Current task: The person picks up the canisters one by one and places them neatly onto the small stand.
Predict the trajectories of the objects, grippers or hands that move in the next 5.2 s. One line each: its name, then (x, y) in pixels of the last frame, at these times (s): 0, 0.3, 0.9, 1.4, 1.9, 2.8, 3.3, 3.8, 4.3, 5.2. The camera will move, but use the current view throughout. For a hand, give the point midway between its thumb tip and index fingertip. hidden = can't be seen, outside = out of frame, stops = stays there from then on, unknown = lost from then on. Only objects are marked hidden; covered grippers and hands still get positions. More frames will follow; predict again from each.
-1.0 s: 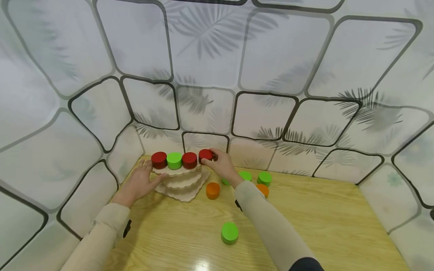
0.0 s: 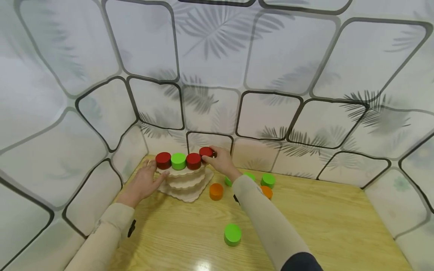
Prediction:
orange round canister: (216, 191) (216, 191) (216, 191) (216, 191) (216, 191) (215, 186) (215, 187) (215, 186) (215, 186) (202, 179)
right hand: (205, 152) (206, 149) (205, 148) (206, 148) (216, 158) (216, 184) (216, 185) (216, 185) (215, 186) (202, 180)

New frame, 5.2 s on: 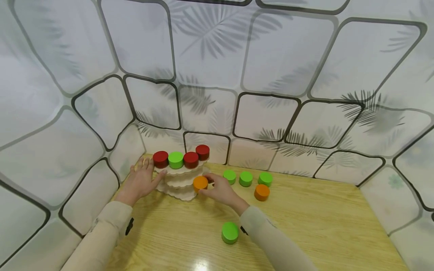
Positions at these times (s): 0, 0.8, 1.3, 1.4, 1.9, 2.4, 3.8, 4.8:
orange round canister: (200, 184) (189, 184) (186, 183) (186, 183) (183, 183) (182, 183) (176, 180) (174, 180)
right hand: (200, 183) (188, 184) (184, 183) (184, 183) (183, 183) (181, 182) (178, 182) (177, 185)

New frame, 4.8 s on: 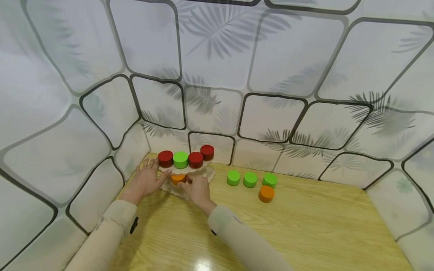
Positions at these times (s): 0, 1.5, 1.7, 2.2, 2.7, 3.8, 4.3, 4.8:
green round canister: (233, 235) (233, 235) (233, 235) (233, 235) (235, 233) (235, 232) (230, 227) (217, 207)
right hand: (182, 185) (221, 200) (223, 207) (227, 221) (231, 228) (232, 228) (227, 223) (215, 204)

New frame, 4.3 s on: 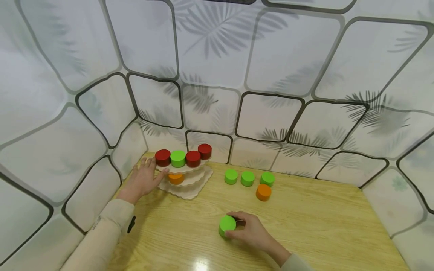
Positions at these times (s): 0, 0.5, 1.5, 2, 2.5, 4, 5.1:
green round canister: (227, 226) (214, 206) (199, 185) (194, 181) (192, 178) (190, 178) (188, 176)
right hand: (225, 222) (212, 203) (196, 183) (191, 179) (190, 176) stops

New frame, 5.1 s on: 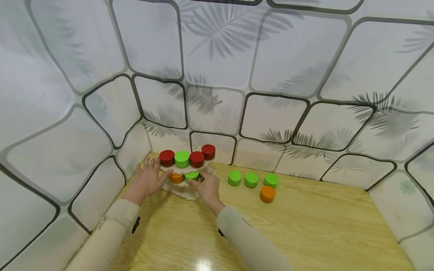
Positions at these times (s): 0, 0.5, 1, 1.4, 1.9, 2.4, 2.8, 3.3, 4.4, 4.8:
right hand: (191, 178) (192, 176) (201, 177) (217, 176) (240, 177) (255, 180) (264, 183) (269, 187) (268, 191) (267, 191)

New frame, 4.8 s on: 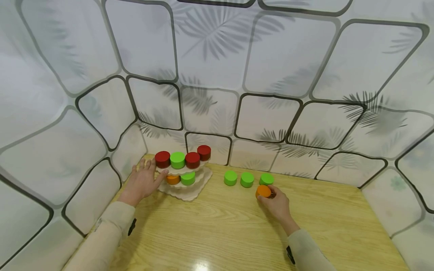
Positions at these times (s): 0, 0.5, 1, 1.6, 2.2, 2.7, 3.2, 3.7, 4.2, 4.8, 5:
orange round canister: (264, 193) (257, 187) (241, 181) (222, 177) (210, 176) (207, 174) (206, 173) (204, 173) (202, 173) stops
right hand: (263, 191) (257, 185) (240, 179) (222, 175) (209, 174) (206, 173) (205, 172) stops

